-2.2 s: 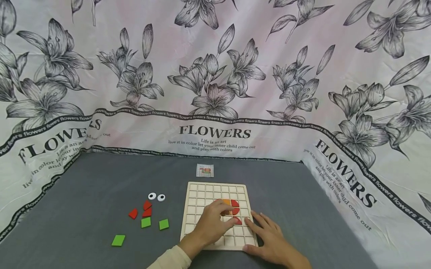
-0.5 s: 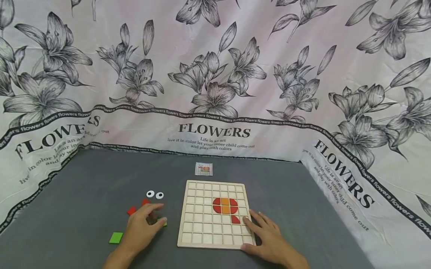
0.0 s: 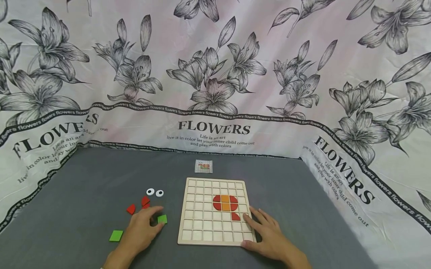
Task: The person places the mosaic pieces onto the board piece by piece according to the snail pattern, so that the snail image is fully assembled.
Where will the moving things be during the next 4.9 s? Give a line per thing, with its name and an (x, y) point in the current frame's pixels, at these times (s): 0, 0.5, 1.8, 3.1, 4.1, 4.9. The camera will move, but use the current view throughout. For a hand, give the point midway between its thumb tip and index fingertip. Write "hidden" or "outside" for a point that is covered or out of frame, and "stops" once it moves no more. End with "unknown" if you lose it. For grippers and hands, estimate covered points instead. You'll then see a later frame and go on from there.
green square tile: (162, 219) (163, 217) (199, 198) (228, 213) stops
left hand: (169, 215) (169, 214) (204, 199) (234, 211) (233, 211) (224, 202)

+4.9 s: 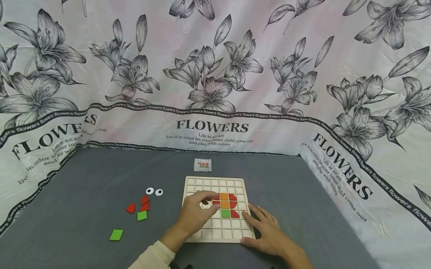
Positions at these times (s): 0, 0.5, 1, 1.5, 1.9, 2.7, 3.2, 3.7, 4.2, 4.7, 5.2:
green square tile: (116, 235) (116, 235) (116, 235) (116, 235) (116, 235) (116, 235) (115, 235) (115, 236) (116, 232) (130, 226) (151, 217)
left hand: (223, 200) (201, 196) (177, 202) (151, 208) (135, 213) (128, 234) (127, 231) (127, 233) (126, 228) (139, 223) (158, 218)

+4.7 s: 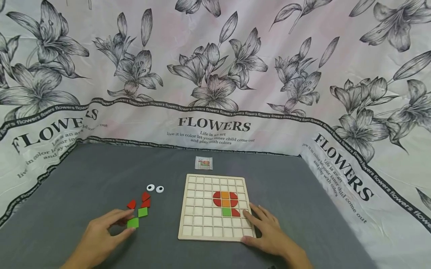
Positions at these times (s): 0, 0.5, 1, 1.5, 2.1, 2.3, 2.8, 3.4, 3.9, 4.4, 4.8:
green square tile: (133, 223) (153, 214) (186, 203) (203, 202) (216, 207) (216, 208) (219, 211) stops
left hand: (140, 220) (160, 215) (190, 206) (207, 205) (220, 209) (221, 210) (223, 213) (223, 213) (222, 211) (222, 206) (211, 198)

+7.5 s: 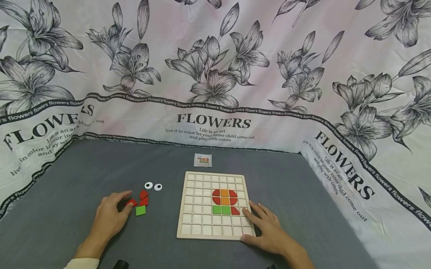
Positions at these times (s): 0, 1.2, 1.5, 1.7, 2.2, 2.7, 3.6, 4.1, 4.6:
red quarter-circle tile: (132, 203) (128, 203) (128, 203) (129, 203) (134, 201) (145, 198) (193, 200) (203, 205) (204, 208)
left hand: (136, 197) (137, 198) (135, 198) (135, 198) (139, 196) (152, 194) (199, 197) (210, 202) (212, 205)

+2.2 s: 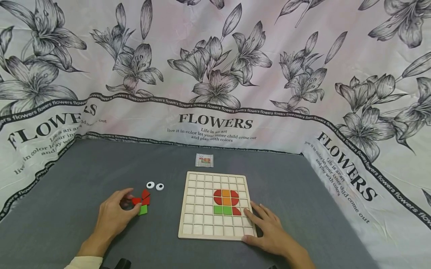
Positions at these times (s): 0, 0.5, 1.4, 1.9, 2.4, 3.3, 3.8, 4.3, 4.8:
red quarter-circle tile: (136, 201) (147, 198) (194, 200) (204, 205) (206, 208) (208, 209) stops
left hand: (141, 196) (153, 194) (201, 197) (211, 202) (213, 206) (213, 208) (214, 207) (205, 199) (180, 196)

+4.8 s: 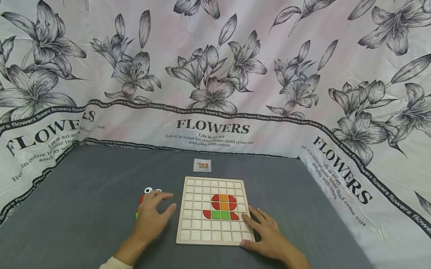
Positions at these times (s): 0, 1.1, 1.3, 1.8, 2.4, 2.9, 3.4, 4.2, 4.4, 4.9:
green square tile: (137, 215) (137, 215) (140, 215) (142, 212) (159, 203) (179, 196) (195, 197) (206, 204) stops
left hand: (178, 200) (146, 213) (146, 213) (148, 210) (165, 202) (184, 196) (200, 196) (211, 200) stops

